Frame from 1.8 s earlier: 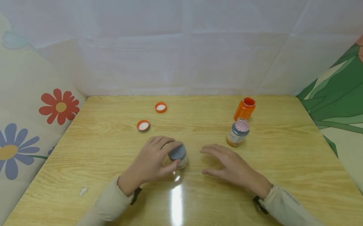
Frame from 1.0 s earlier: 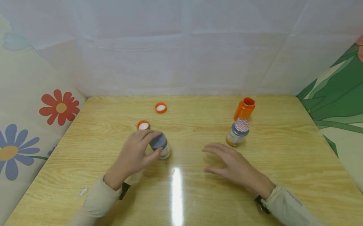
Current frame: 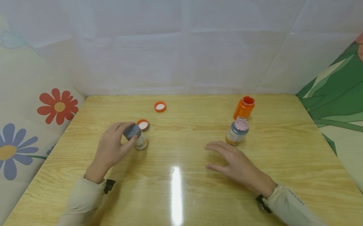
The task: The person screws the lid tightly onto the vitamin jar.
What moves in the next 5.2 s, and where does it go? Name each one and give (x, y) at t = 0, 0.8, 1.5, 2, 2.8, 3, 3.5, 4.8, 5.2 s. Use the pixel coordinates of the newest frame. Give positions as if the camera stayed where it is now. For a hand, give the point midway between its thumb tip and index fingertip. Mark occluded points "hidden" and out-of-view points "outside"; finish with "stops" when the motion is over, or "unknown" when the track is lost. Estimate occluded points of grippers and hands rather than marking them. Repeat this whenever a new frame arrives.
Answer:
vitamin jar with gray lid: (136, 136) (120, 136) (118, 136) (115, 134) (115, 134) (115, 134) (115, 134) (112, 132) (109, 132)
left hand: (135, 131) (116, 130) (114, 129) (121, 126) (140, 125) (143, 124) (146, 121) (146, 116) (145, 118)
right hand: (208, 159) (209, 158) (211, 157) (215, 155) (226, 145) (232, 141) (239, 134) (241, 127) (240, 127)

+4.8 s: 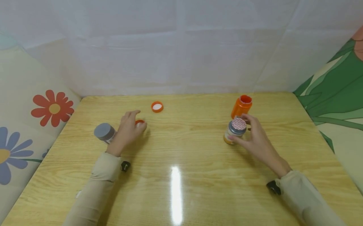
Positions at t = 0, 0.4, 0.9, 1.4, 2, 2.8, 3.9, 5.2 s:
foil-sealed vitamin jar: (235, 131) (235, 131) (235, 131) (235, 131) (235, 131) (233, 133) (226, 138) (214, 148)
gray lid with orange and white interior: (140, 124) (140, 124) (140, 125) (139, 125) (141, 123) (146, 125) (154, 128) (167, 134)
left hand: (143, 117) (142, 119) (141, 122) (141, 125) (142, 122) (147, 124) (156, 129) (168, 136)
right hand: (238, 126) (238, 127) (236, 128) (236, 129) (237, 131) (234, 133) (225, 140) (212, 151)

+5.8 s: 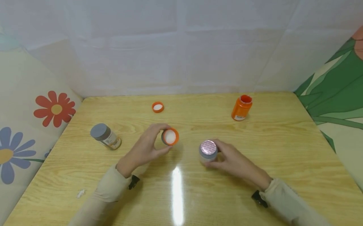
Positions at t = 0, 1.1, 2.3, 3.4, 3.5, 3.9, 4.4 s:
foil-sealed vitamin jar: (208, 152) (201, 154) (197, 157) (197, 160) stops
gray lid with orange and white interior: (170, 137) (176, 144) (178, 151) (182, 155) stops
left hand: (172, 139) (178, 146) (182, 152) (186, 158) stops
right hand: (207, 156) (201, 158) (197, 161) (193, 162) stops

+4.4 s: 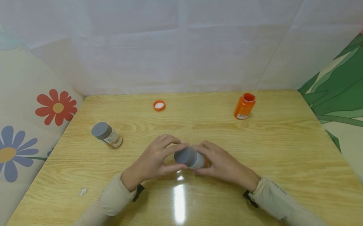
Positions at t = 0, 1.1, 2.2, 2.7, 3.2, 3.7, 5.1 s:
left hand: (189, 158) (189, 159) (188, 160) (188, 161) (188, 161) (186, 166) (188, 169)

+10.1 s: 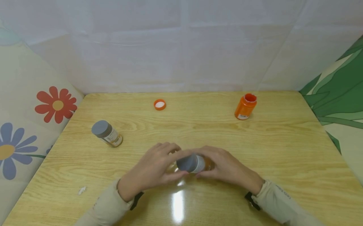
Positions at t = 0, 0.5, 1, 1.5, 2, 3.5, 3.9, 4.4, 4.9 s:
foil-sealed vitamin jar: (199, 163) (199, 163) (199, 164) (199, 163) (199, 163) (159, 133) (149, 127) (139, 122) (136, 122)
gray lid with orange and white interior: (187, 162) (186, 162) (187, 162) (186, 162) (187, 161) (153, 125) (144, 118) (133, 113) (129, 112)
left hand: (192, 166) (191, 165) (190, 168) (190, 166) (193, 164) (158, 126) (147, 117) (135, 111) (130, 110)
right hand: (194, 166) (194, 166) (194, 167) (194, 166) (194, 164) (205, 148) stops

